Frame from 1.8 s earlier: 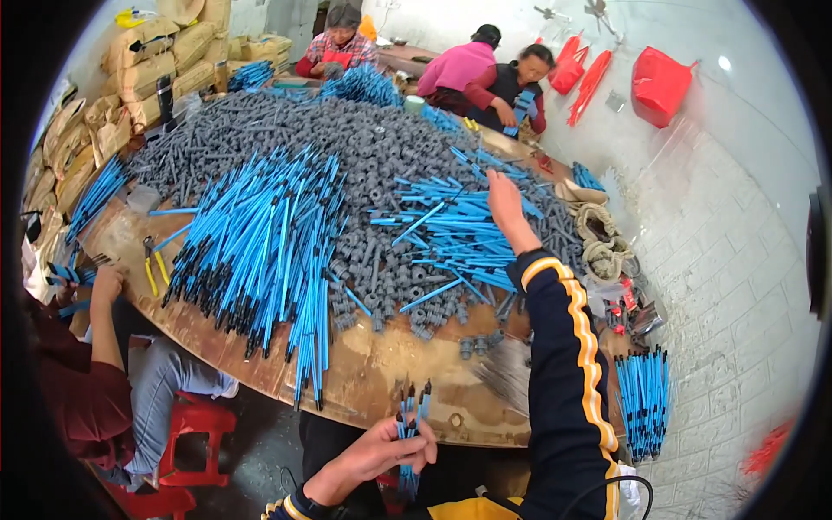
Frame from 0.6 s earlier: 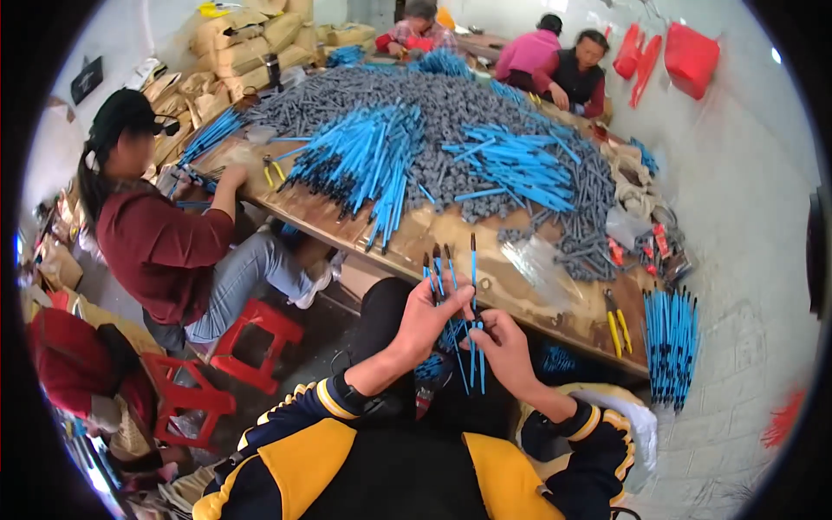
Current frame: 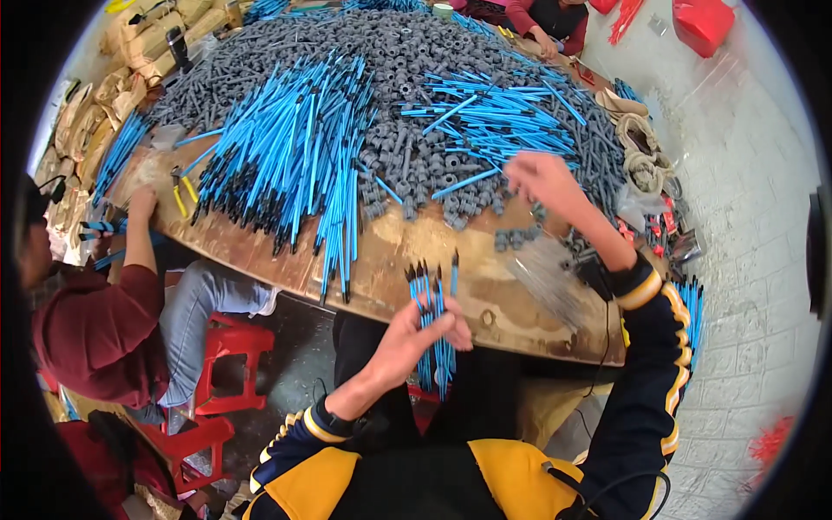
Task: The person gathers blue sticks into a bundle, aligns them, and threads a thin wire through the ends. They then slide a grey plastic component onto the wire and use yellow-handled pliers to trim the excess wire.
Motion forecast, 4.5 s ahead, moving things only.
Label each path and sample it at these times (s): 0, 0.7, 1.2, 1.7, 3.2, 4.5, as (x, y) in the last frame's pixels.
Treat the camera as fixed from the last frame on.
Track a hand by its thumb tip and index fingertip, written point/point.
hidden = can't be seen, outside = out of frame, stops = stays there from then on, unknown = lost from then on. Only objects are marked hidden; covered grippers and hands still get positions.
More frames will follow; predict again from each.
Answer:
bundle of blue sticks with black tips: (434, 325) (423, 331) (427, 363) (419, 380) (417, 337) (427, 394)
left hand: (447, 315)/(452, 308) (442, 336)/(453, 334) (445, 351)/(451, 345) (432, 358)/(437, 349) (434, 326)/(436, 318) (443, 401)/(455, 349)
right hand: (508, 172)/(506, 180) (447, 114)/(445, 106) (536, 32)/(536, 30) outside (442, 92)/(452, 91) (532, 347)/(517, 348)

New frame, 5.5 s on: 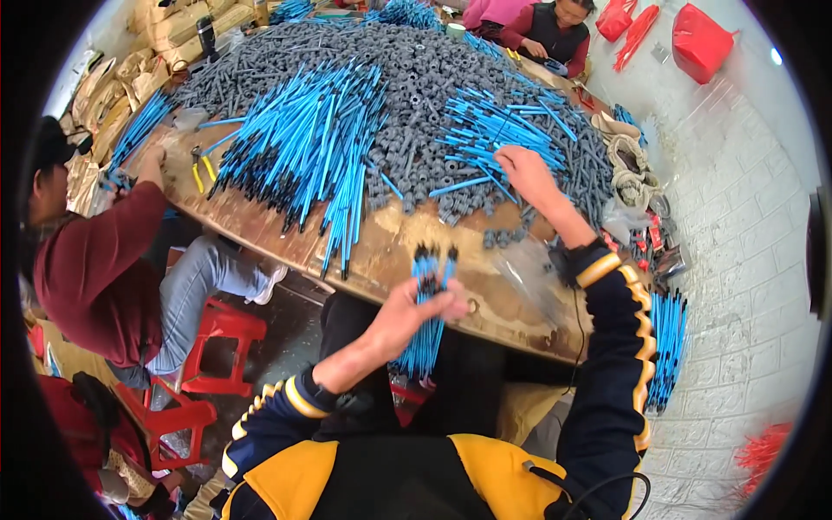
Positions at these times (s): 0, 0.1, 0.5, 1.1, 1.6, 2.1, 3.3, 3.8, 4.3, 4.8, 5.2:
bundle of blue sticks with black tips: (426, 312) (427, 311) (422, 315) (394, 319) (426, 372) (419, 377) (432, 319) (416, 325) (424, 345) (422, 334) (431, 323)
left hand: (447, 294)/(450, 288) (447, 306)/(451, 300) (436, 307)/(440, 303) (420, 293)/(414, 277) (441, 357)/(438, 347) (428, 369)/(422, 364) (451, 321)/(457, 311) (431, 311)/(434, 296) (449, 343)/(446, 319) (452, 336)/(455, 326) (444, 318)/(460, 295)
right hand: (499, 162)/(502, 160) (496, 154)/(500, 153) (527, 109)/(532, 108) (458, 330)/(467, 326) (465, 385)/(477, 377) (440, 376)/(443, 367) (516, 183)/(520, 178) (607, 146)/(608, 142) (461, 363)/(463, 352) (504, 239)/(493, 240) (503, 275)/(489, 277)

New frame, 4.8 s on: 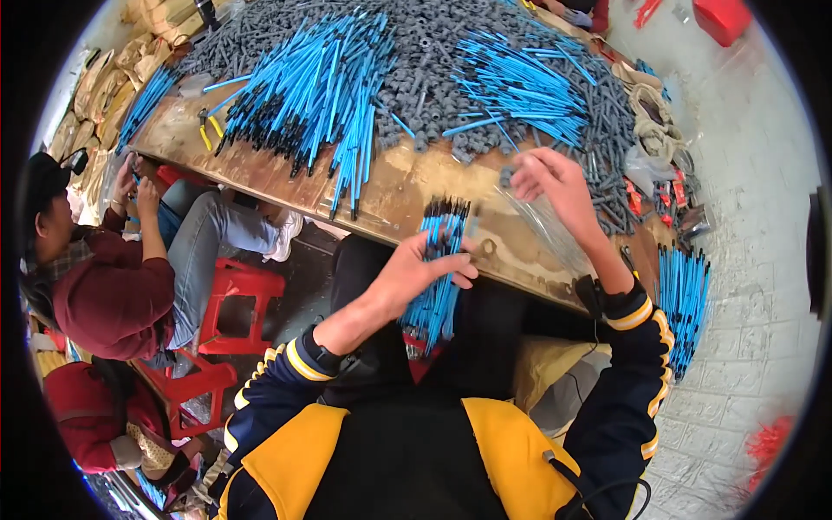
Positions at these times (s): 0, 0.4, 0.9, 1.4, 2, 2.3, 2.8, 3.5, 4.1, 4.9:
bundle of blue sticks with black tips: (438, 270) (447, 258) (472, 287) (459, 313) (458, 294) (456, 296) (445, 287) (455, 289) (425, 377) (418, 372)
thin metal wire: hidden hidden hidden hidden hidden hidden (552, 250) (511, 234) (449, 340) (432, 337)
left hand: (470, 273)/(473, 263) (461, 251)/(478, 229) (491, 283)/(511, 261) (481, 317)/(494, 303) (475, 280)/(486, 271) (475, 284)/(486, 273) (465, 273)/(477, 255) (476, 281)/(491, 270) (446, 364)/(462, 351) (439, 363)/(455, 353)
right hand: (526, 172)/(514, 174) (525, 209)/(510, 212) (518, 270)/(522, 236) (539, 295)/(538, 277) (560, 230)/(562, 227) (569, 221)/(569, 218) (540, 256)/(546, 249) (518, 238)/(523, 230) (475, 365)/(463, 344) (465, 349)/(455, 339)

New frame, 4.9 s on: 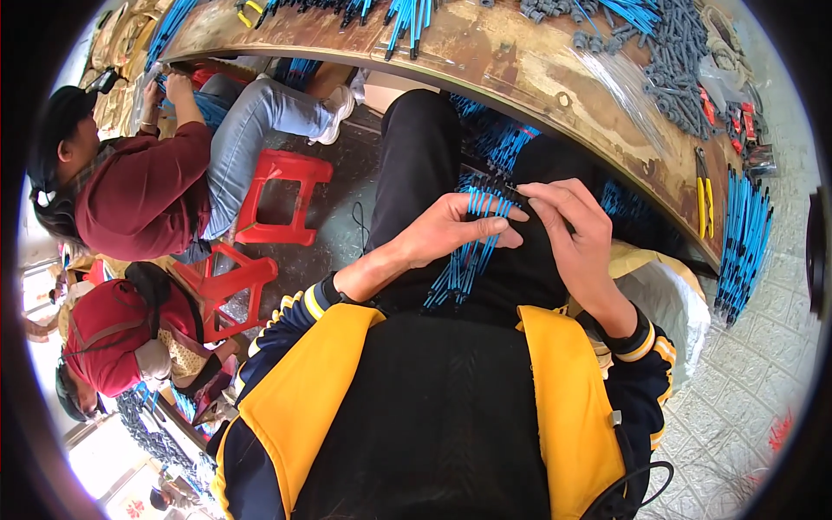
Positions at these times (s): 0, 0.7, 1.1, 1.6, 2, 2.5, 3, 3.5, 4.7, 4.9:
bundle of blue sticks with black tips: (477, 234) (481, 237) (481, 237) (478, 236) (509, 202) (542, 143) (546, 148) (539, 134) (525, 133) (523, 130)
thin metal wire: (501, 183) (491, 182) (484, 179) (479, 177) (538, 149) hidden hidden hidden (538, 100) (531, 96)
left hand: (504, 224)/(522, 216) (507, 225)/(526, 219) (508, 225)/(528, 218) (508, 225)/(525, 220) (539, 198)/(551, 194) (569, 143)/(580, 138) (575, 147)/(588, 144) (568, 152)/(585, 144) (551, 127)/(563, 124) (549, 124)/(563, 122)
right hand: (538, 204)/(528, 186) (540, 209)/(524, 180) (544, 211)/(516, 177) (535, 207)/(508, 171) (645, 114)/(646, 86) (616, 93)/(624, 89) (618, 87)/(621, 87) (619, 82)/(617, 82) (625, 87)/(606, 64) (625, 92)/(614, 76)

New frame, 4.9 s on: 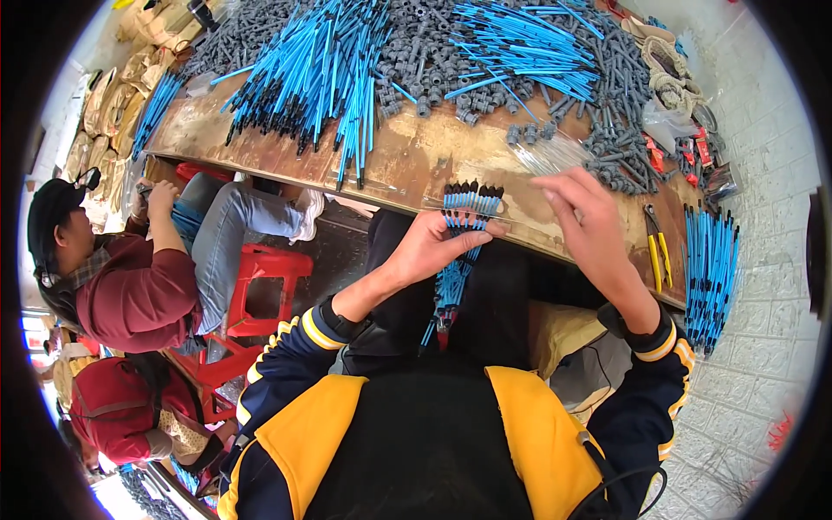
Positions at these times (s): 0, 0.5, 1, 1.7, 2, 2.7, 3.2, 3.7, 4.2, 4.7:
thin metal wire: (526, 183) (541, 180) (503, 186) (500, 189) (497, 189) (489, 183) stops
right hand: (551, 195)/(539, 181) (554, 178)/(555, 173) (528, 212)/(514, 189) (533, 197)/(518, 181) (521, 198)/(513, 181) (520, 197)/(505, 176) (528, 193)/(507, 175) (528, 195)/(506, 181) (532, 200)/(511, 178) (526, 194)/(510, 176)

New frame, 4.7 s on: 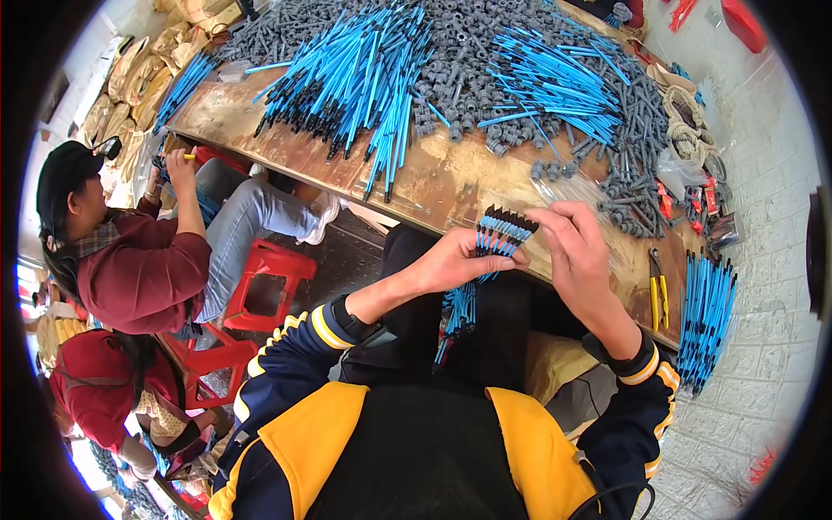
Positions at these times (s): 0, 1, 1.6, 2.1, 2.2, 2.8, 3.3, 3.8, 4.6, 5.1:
bundle of blue sticks with black tips: (484, 263) (486, 264) (475, 268) (501, 248) (477, 240) (470, 298) (474, 266) (476, 262) (468, 282) (465, 277)
thin metal wire: (501, 234) (503, 237) hidden hidden hidden (492, 281) (491, 227) (484, 248) (475, 275) (470, 260)
thin metal wire: (515, 216) (521, 220) hidden hidden hidden (479, 304) (490, 253) (489, 273) (487, 301) (468, 281)
left hand: (510, 265)/(523, 261) (511, 268)/(527, 260) (508, 263)/(523, 254) (573, 247)/(590, 186) (536, 187)/(544, 148) (483, 316)/(502, 310) (508, 267)/(519, 256) (492, 264)/(503, 239) (478, 266)/(507, 242) (468, 258)/(503, 233)
right hand: (548, 229)/(536, 211) (583, 235)/(576, 215) (612, 184)/(601, 171) (539, 252)/(449, 261) (526, 266)/(437, 279) (522, 269)/(470, 265) (505, 254)/(500, 229) (482, 235)/(476, 219) (470, 292)/(461, 275) (573, 235)/(568, 234)

